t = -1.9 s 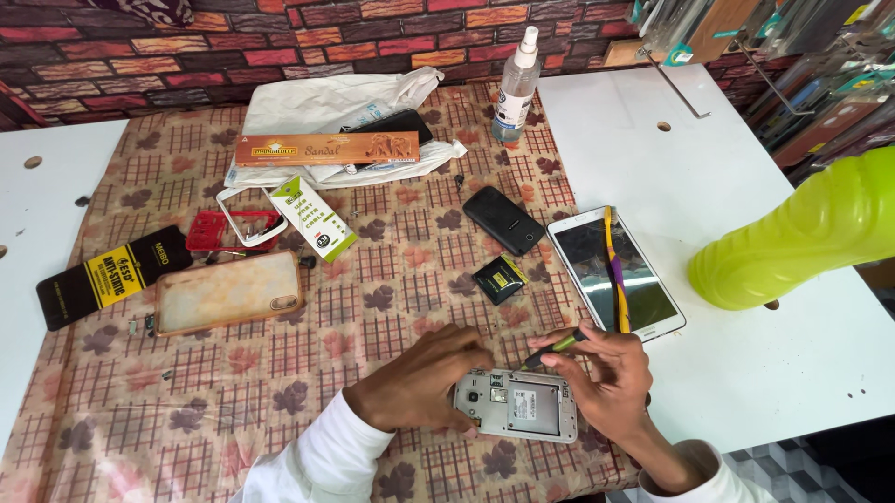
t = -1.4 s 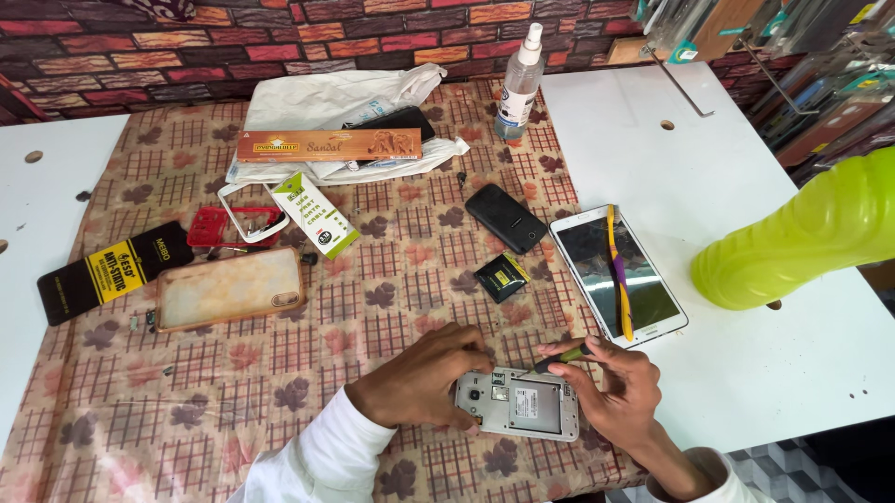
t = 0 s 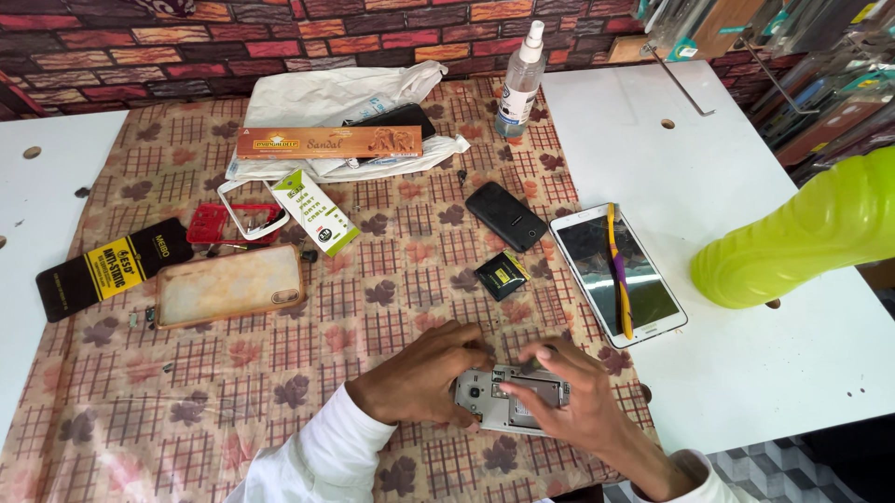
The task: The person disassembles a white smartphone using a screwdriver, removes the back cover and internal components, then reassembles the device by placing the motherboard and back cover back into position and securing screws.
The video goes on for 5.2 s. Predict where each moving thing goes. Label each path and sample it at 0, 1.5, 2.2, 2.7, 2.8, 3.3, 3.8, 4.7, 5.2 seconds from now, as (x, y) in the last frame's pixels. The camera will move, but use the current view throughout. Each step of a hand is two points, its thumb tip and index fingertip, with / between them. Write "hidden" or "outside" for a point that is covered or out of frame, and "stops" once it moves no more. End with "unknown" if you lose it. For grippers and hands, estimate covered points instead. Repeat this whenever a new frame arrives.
right hand: (508, 389)/(540, 343) (516, 376)/(557, 350) (520, 386)/(537, 350) (523, 389)/(552, 361) (524, 381)/(549, 356) (518, 375)/(548, 353) (509, 377)/(545, 355) (537, 390)/(555, 363) (522, 378)/(536, 350)

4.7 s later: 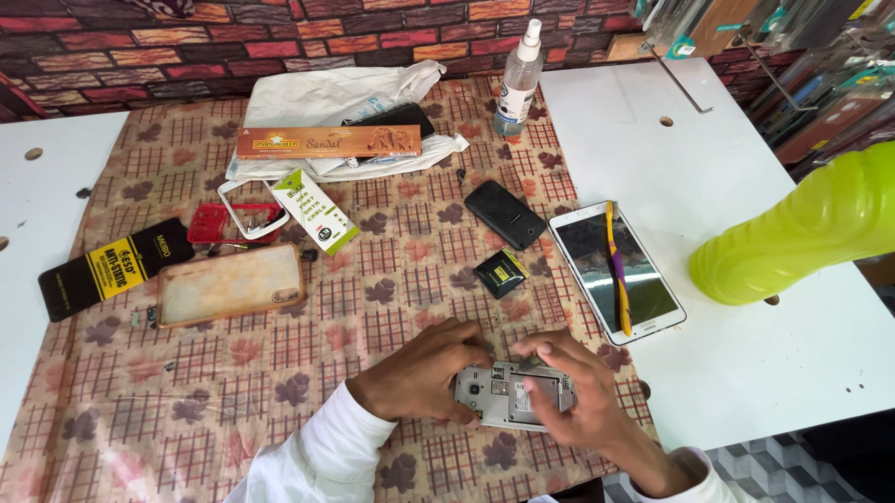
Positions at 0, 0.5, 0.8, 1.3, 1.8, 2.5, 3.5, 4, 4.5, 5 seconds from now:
black and green precision screwdriver: (531, 359) (530, 362) (543, 358) (590, 309) (545, 285) (566, 296) (565, 312) (566, 313) (570, 315) (564, 320)
left hand: (467, 429)/(480, 374) (466, 430)/(478, 378) (468, 429)/(481, 374) (467, 429)/(480, 371) (466, 426)/(481, 368) (500, 372)/(489, 335) (498, 349)/(496, 332) (504, 348)/(502, 334) (493, 345)/(490, 343) (490, 348)/(486, 344)
right hand: (534, 386)/(552, 359) (520, 375)/(533, 346) (525, 372)/(551, 340) (570, 325)/(624, 286) (532, 299)/(566, 264) (554, 307)/(609, 273) (552, 323)/(614, 290) (553, 323)/(615, 289) (557, 324)/(623, 291) (554, 332)/(615, 301)

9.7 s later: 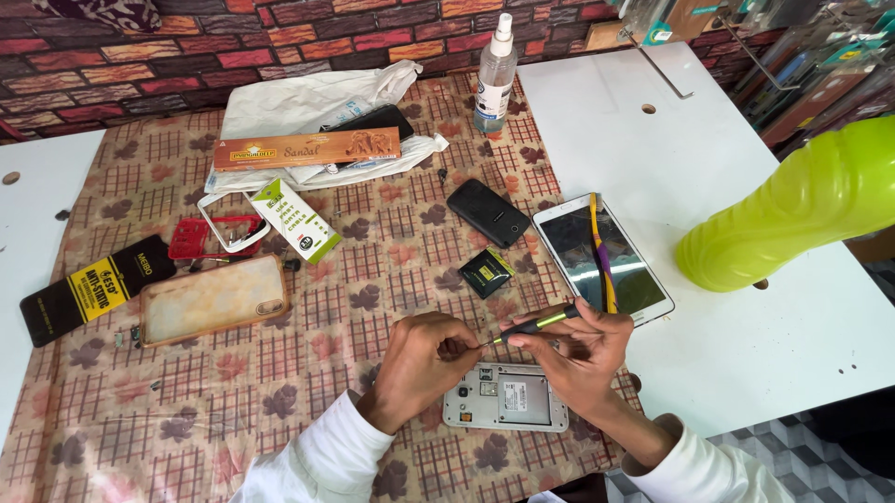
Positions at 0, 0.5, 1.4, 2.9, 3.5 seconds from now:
black and green precision screwdriver: (538, 321) (543, 317) (506, 334) (463, 353) hidden
left hand: (476, 351)/(471, 344) (480, 354)/(474, 343) (448, 432)/(469, 353) (433, 429)/(462, 357) (434, 424)/(467, 360)
right hand: (525, 337)/(577, 303) (531, 333)/(583, 294) (499, 350)/(532, 306) (445, 375)/(460, 341) (442, 390)/(444, 359)

